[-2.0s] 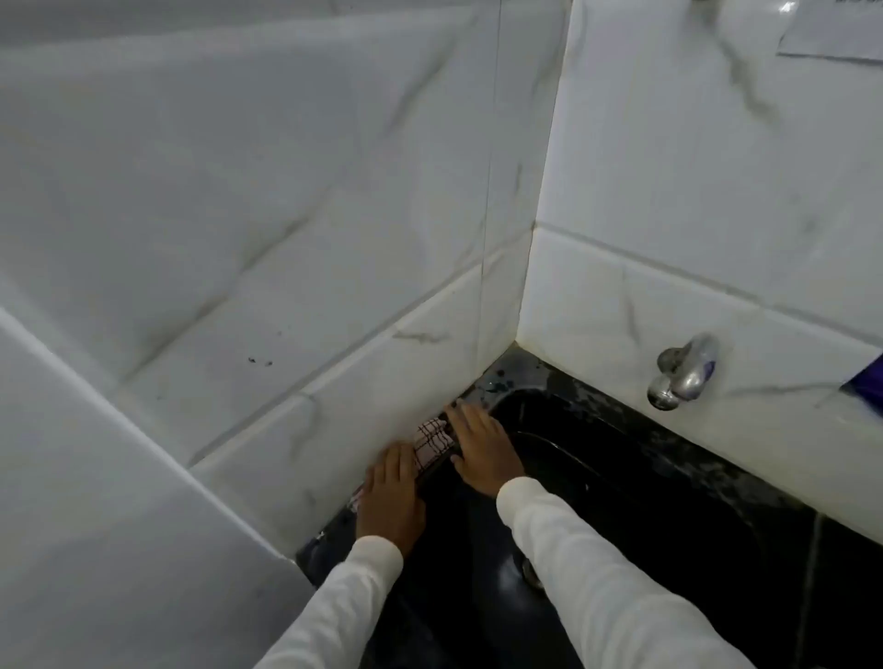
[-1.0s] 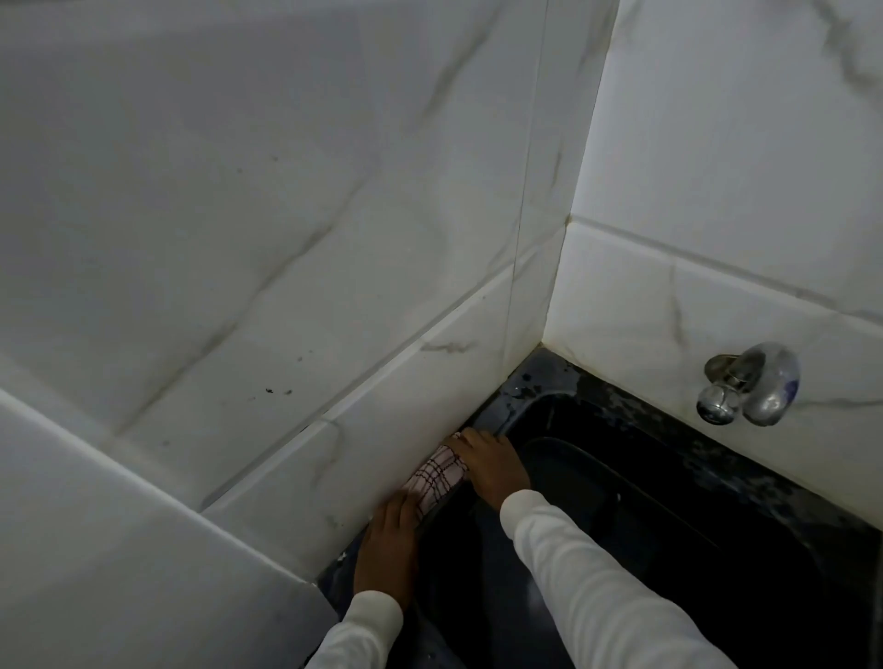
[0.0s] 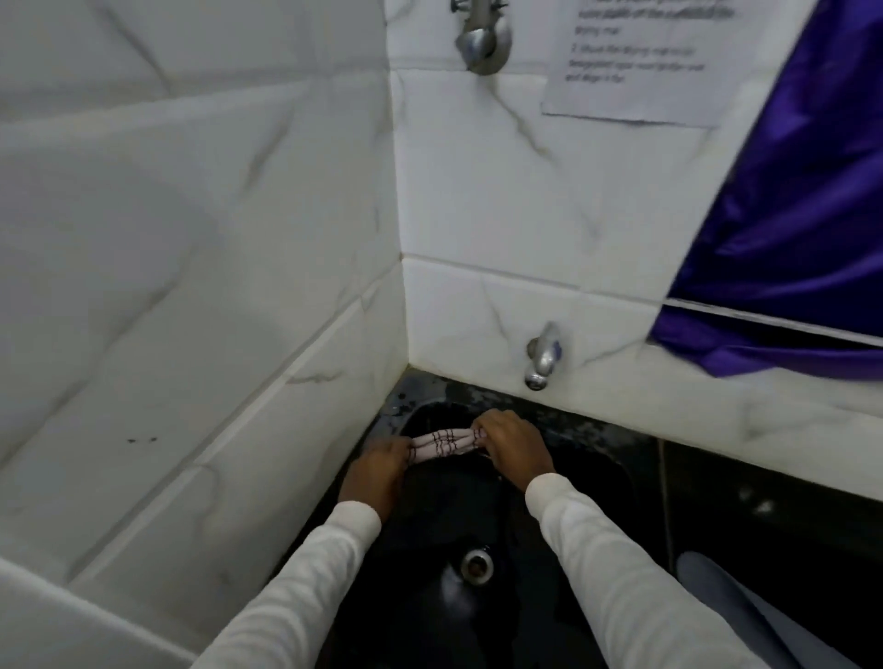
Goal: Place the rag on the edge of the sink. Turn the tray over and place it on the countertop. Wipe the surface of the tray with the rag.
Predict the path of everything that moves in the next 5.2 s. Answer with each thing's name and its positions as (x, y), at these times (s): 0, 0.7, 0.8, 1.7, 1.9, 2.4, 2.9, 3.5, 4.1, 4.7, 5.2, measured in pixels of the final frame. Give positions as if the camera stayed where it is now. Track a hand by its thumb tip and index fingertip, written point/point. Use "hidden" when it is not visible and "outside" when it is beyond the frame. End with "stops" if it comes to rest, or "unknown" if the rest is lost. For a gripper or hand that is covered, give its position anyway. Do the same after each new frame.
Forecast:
pink plaid rag: (444, 443) (863, 615) outside outside outside outside outside outside outside outside (776, 617)
gray-blue ribbed silicone tray: (752, 621) (752, 621) (752, 621) (752, 621) (752, 621) outside outside outside outside stops
left hand: (400, 480)/(406, 459) (718, 555)/(754, 539) (779, 596)/(840, 587) outside outside (850, 632)/outside (722, 618)/(724, 577) (725, 609)/(708, 561) (692, 587)/(691, 558) (705, 600)/(696, 561) (694, 612)/(691, 574)
right hand: (491, 452)/(478, 437) outside outside outside outside outside outside outside outside outside (715, 602)/(708, 554)

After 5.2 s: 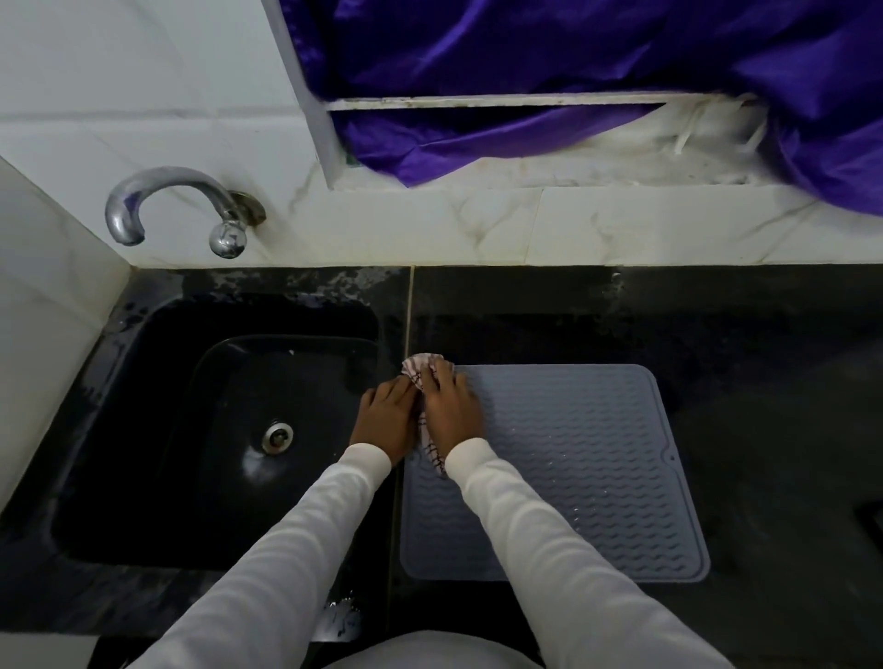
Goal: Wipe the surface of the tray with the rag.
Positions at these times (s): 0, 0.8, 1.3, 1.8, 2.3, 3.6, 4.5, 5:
pink plaid rag: (422, 407) (558, 404) (633, 402) (529, 386) (446, 417) (590, 399) (506, 428) (607, 435)
right hand: (431, 402)/(427, 364) (572, 404)/(561, 370) (650, 401)/(646, 373) (538, 373)/(531, 340) (445, 410)/(439, 372) (603, 389)/(592, 365) (513, 417)/(499, 392) (590, 409)/(604, 412)

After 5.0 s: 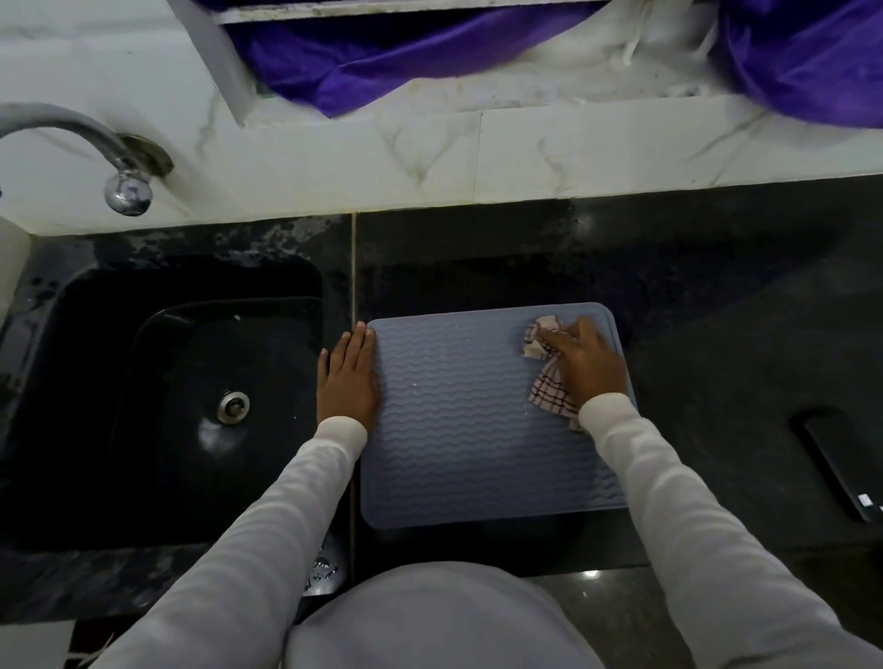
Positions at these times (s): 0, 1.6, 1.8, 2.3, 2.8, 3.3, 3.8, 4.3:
pink plaid rag: (552, 372) (467, 375) (507, 372) (592, 371) (507, 351) (398, 389) (468, 393) (554, 384)
right hand: (542, 347)/(556, 350) (471, 363)/(457, 337) (517, 360)/(503, 335) (586, 348)/(599, 348) (509, 363)/(507, 326) (407, 381)/(396, 348) (488, 380)/(466, 347) (559, 353)/(565, 345)

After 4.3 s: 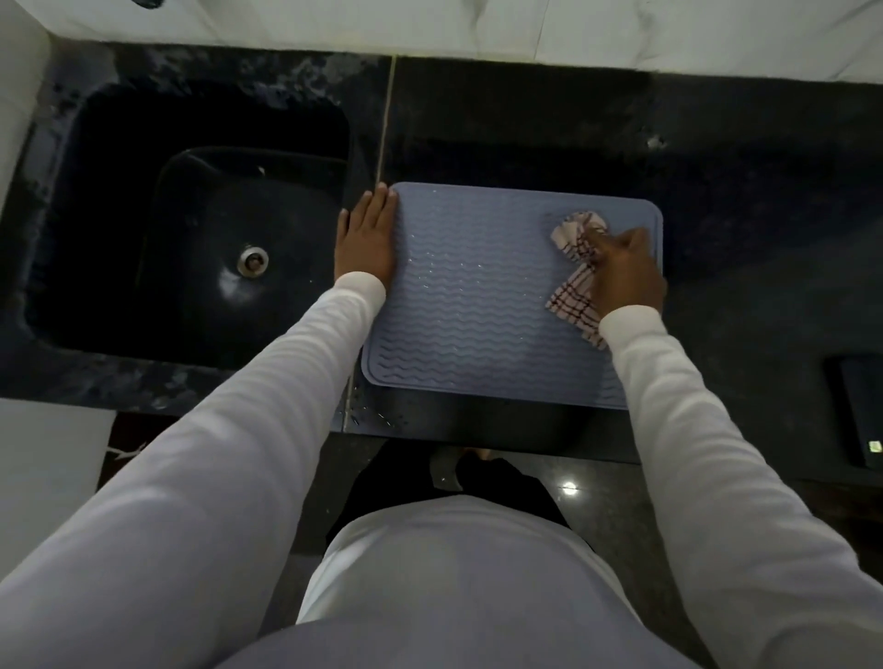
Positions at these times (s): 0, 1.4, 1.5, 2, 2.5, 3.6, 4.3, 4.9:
pink plaid rag: (578, 280) (474, 265) (508, 266) (618, 276) (533, 208) (549, 252) (505, 209) (458, 249)
right hand: (592, 245)/(601, 240) (484, 247)/(489, 230) (502, 240)/(535, 240) (642, 239)/(653, 251) (550, 219)/(551, 182) (567, 220)/(567, 194) (507, 221)/(521, 186) (475, 228)/(460, 199)

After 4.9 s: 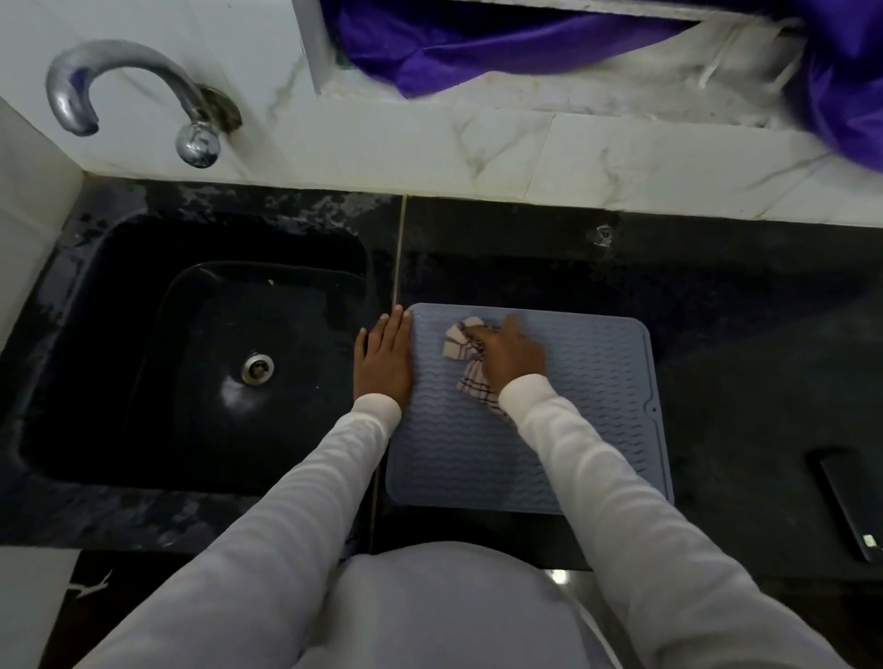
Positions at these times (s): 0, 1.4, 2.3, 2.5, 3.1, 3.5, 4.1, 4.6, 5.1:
pink plaid rag: (473, 364) (411, 354) (605, 391) (630, 391) (461, 337) (449, 373) (585, 395) (636, 399) (435, 381)
right hand: (488, 346)/(472, 319) (424, 357)/(421, 338) (614, 363)/(613, 349) (638, 362)/(643, 353) (472, 337)/(470, 319) (456, 360)/(455, 338) (596, 367)/(588, 352) (649, 376)/(645, 355) (444, 379)/(440, 351)

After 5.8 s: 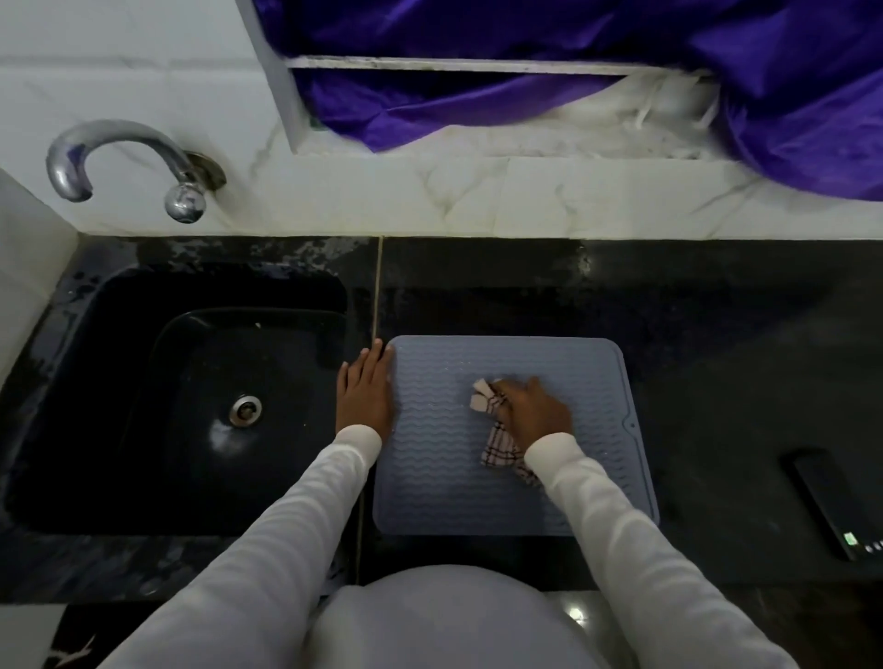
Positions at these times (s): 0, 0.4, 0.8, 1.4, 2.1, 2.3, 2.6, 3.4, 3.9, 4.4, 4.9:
pink plaid rag: (498, 429) (579, 430) (616, 431) (421, 416) (505, 439) (543, 441) (600, 442) (457, 433) (430, 443) (533, 451) (624, 453)
right hand: (498, 402)/(496, 384) (577, 399)/(581, 387) (619, 398)/(624, 391) (430, 413)/(418, 389) (512, 408)/(502, 396) (552, 409)/(541, 399) (609, 410)/(601, 402) (458, 407)/(450, 393) (435, 415)/(430, 399) (540, 419)/(532, 401) (632, 416)/(634, 409)

